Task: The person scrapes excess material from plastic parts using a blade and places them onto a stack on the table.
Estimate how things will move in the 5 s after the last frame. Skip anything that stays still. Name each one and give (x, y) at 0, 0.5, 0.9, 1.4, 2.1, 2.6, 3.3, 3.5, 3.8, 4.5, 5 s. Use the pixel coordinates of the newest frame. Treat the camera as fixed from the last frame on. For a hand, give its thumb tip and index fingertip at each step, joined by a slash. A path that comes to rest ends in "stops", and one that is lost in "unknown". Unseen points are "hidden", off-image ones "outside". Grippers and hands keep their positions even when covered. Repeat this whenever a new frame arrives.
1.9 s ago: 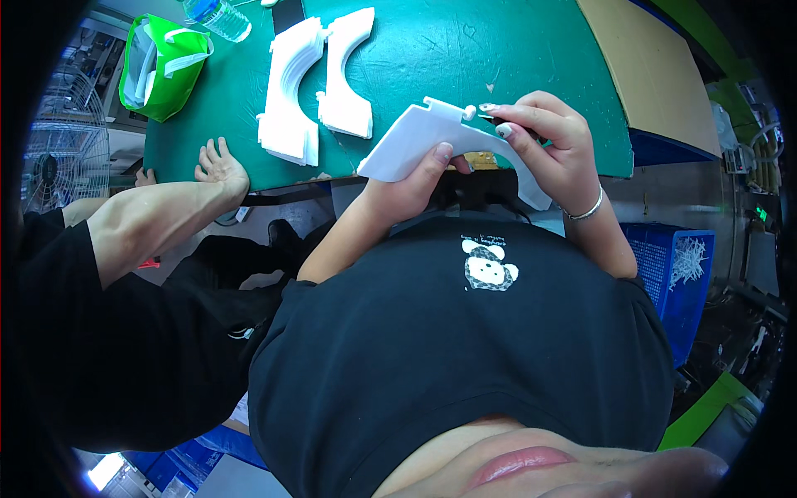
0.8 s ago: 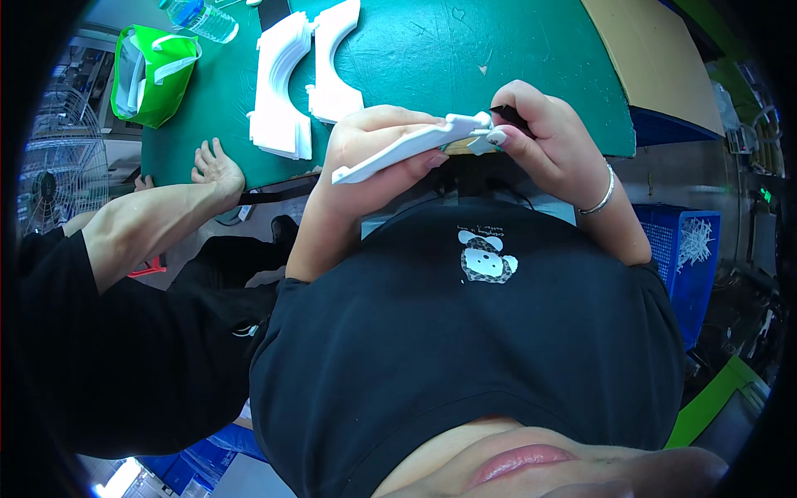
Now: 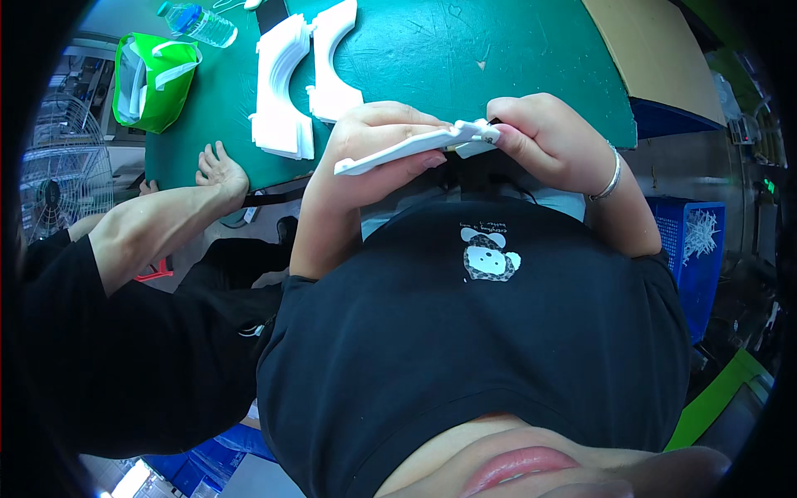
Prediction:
white arched plastic part: (442, 137) (413, 80) (409, 77) (396, 132) (410, 132) (408, 138) (412, 154) (414, 156) (414, 160) (420, 77) (428, 86)
small black scraping blade: (496, 121) (560, 70) (541, 74) (537, 45) hidden hidden (495, 68) (494, 69) (490, 72) (485, 50) (482, 57)
left hand: (441, 164)/(447, 141) (383, 104)/(387, 77) (341, 95)/(387, 63) (391, 112)/(428, 74) (400, 133)/(439, 86) (396, 136)/(436, 91) (451, 133)/(463, 96) (448, 133)/(464, 98) (446, 137)/(463, 101) (413, 74)/(438, 80) (415, 83)/(441, 89)
right hand: (489, 134)/(502, 141) (531, 71)/(532, 68) (514, 83)/(511, 77) (525, 50)/(509, 56) (531, 56)/(509, 65) (531, 69)/(507, 80) (485, 78)/(489, 85) (486, 77)/(490, 87) (486, 80)/(490, 93) (465, 61)/(484, 66) (465, 65)/(486, 76)

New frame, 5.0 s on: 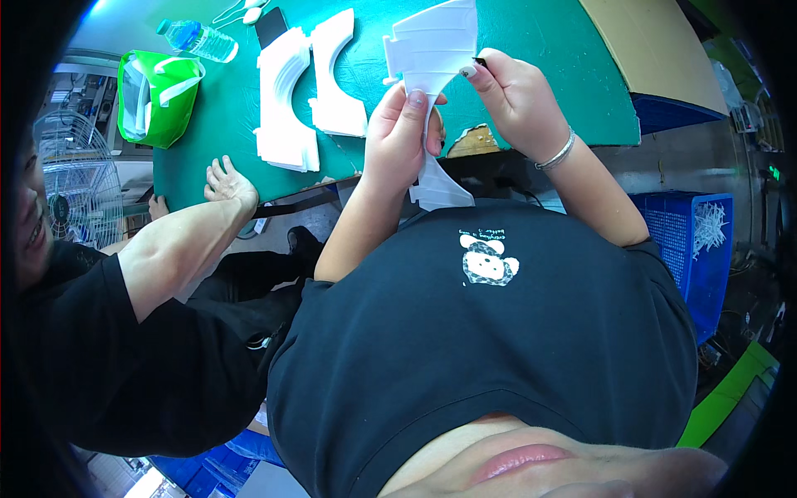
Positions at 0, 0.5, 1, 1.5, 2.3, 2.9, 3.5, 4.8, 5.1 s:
white arched plastic part: (427, 93) (426, 77) (449, 102) (447, 109) (352, 93) (432, 93) (452, 97) (379, 54) (456, 62)
small black scraping blade: (479, 62) (546, 47) (541, 62) (531, 79) (497, 103) (475, 120) (475, 139) (501, 107) (573, 85)
left hand: (414, 92)/(441, 96) (400, 110)/(409, 89) (413, 129)/(425, 100) (399, 125)/(404, 103) (284, 103)/(347, 53) (408, 88)/(420, 56) (425, 97)/(443, 66) (411, 80)/(411, 71) (407, 120)/(415, 118)
right hand: (463, 71)/(484, 80) (522, 55)/(534, 69) (524, 75)/(536, 80) (522, 89)/(543, 103) (450, 135)/(449, 137) (458, 155)/(464, 127) (457, 180)/(459, 145) (465, 125)/(472, 119) (545, 84)/(535, 80)

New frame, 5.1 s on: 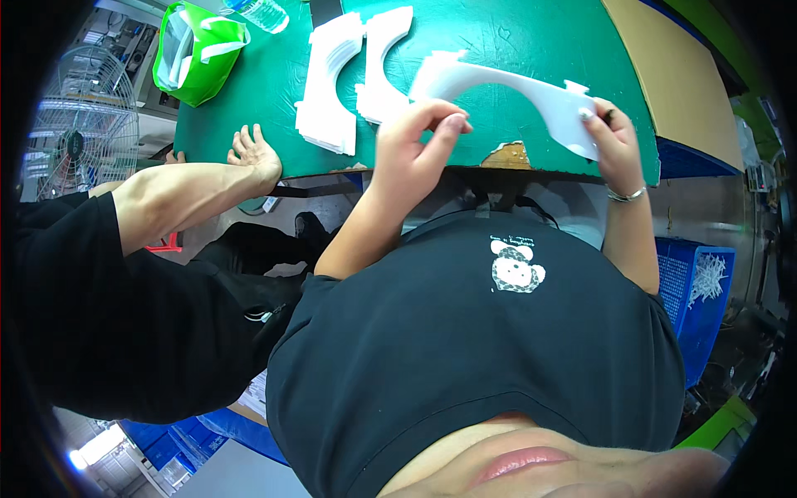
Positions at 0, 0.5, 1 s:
white arched plastic part: (504, 77) (517, 90) (460, 80)
small black scraping blade: (608, 118) (629, 126) (624, 113)
left hand: (456, 121)/(462, 120) (402, 109)/(409, 103) (395, 132)/(401, 131)
right hand: (583, 113)/(574, 108) (612, 122)/(596, 112) (606, 104)/(611, 110)

